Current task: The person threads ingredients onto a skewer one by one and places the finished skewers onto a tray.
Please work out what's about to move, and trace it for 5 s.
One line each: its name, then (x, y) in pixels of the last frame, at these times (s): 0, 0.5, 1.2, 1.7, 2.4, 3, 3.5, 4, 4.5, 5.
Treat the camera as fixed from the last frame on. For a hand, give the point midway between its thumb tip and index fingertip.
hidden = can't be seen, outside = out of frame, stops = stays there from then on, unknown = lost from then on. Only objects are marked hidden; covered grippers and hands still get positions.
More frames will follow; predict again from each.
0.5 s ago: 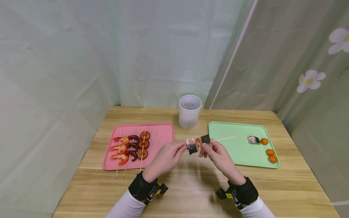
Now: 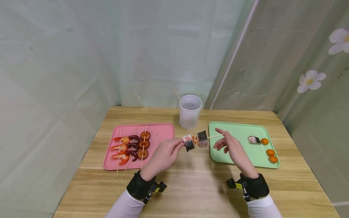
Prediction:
fish chunk with dark skin: (254, 140) (253, 139) (251, 144) (232, 132) (231, 132) (231, 131) (231, 131) (225, 134) (214, 139) (213, 139)
right hand: (215, 131) (248, 139) (242, 145) (228, 129) (225, 128) (225, 128) (226, 128) (218, 128) (206, 138) (206, 137)

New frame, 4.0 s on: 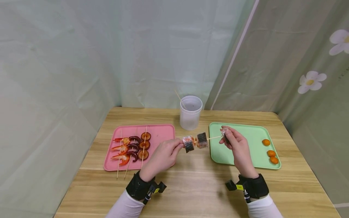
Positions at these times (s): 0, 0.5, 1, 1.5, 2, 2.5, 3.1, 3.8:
bamboo skewer: (201, 140) (203, 142) (203, 142) (197, 138) (165, 137) (153, 148) stops
fish chunk with dark skin: (189, 144) (190, 145) (190, 145) (186, 142) (162, 142) (153, 152) (154, 154) (156, 155)
fish chunk with dark skin: (202, 140) (204, 142) (203, 141) (199, 138) (169, 132) (157, 143) (156, 145) (156, 146)
fish chunk with dark skin: (225, 134) (213, 140) (213, 140) (209, 135) (175, 128) (161, 137) (158, 139) (158, 139)
left hand: (178, 147) (180, 149) (179, 148) (176, 146) (152, 146) (145, 157) (146, 159) (149, 162)
right hand: (218, 129) (206, 138) (206, 138) (206, 137) (207, 134) stops

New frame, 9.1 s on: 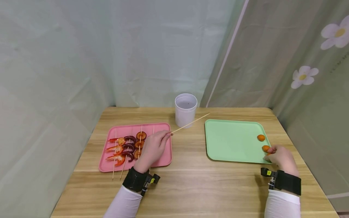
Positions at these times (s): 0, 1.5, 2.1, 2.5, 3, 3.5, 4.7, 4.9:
bamboo skewer: (185, 127) (199, 139) (199, 139) (199, 138) (200, 139) (212, 146) (199, 133) (198, 132)
orange meatball: (269, 154) (229, 133) (229, 132) (224, 132) (222, 134) (197, 149) (186, 138) (186, 137)
left hand: (165, 135) (177, 144) (176, 144) (175, 144) (176, 145) (185, 154) (176, 144) (175, 143)
right hand: (262, 156) (222, 128) (223, 128) (218, 128) (214, 133) (190, 149) (257, 138) (262, 145)

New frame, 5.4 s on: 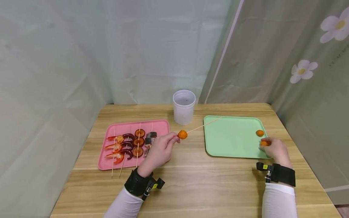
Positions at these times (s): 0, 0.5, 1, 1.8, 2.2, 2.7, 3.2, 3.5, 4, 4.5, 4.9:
bamboo skewer: (196, 129) (198, 130) (199, 135) (199, 136) (199, 137) (200, 138) (200, 139) (201, 140) (200, 138) (200, 137) (200, 135)
orange meatball: (183, 134) (183, 136) (185, 139) (185, 140) (185, 140) (186, 141) (186, 142) (186, 143) (186, 141) (185, 140) (186, 138)
orange meatball: (264, 144) (249, 129) (231, 128) (230, 129) (229, 131) (230, 130) (231, 130) (230, 132) (231, 130) (231, 129) (223, 130)
left hand: (173, 140) (174, 142) (175, 144) (175, 145) (175, 145) (175, 146) (176, 147) (175, 148) (176, 146) (175, 146) (176, 143)
right hand: (257, 144) (240, 130) (222, 128) (222, 129) (222, 128) (223, 128) (223, 128) (223, 129) (224, 127) (224, 126) (215, 128)

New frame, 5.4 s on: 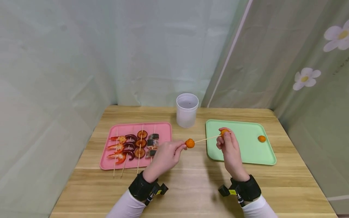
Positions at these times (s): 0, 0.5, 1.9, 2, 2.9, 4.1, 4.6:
bamboo skewer: (204, 139) (209, 142) (199, 134) (199, 133) (196, 133) (201, 139) (202, 139)
orange meatball: (190, 144) (196, 146) (186, 139) (186, 138) (184, 138) (188, 142) (188, 142)
orange meatball: (225, 133) (206, 143) (198, 135) (197, 134) (195, 133) (199, 139) (200, 139)
orange meatball: (262, 139) (262, 139) (262, 139) (261, 138) (255, 133) (231, 132) (224, 134)
left hand: (180, 148) (186, 152) (177, 144) (177, 144) (175, 142) (178, 147) (179, 147)
right hand: (217, 131) (196, 142) (245, 129) unknown

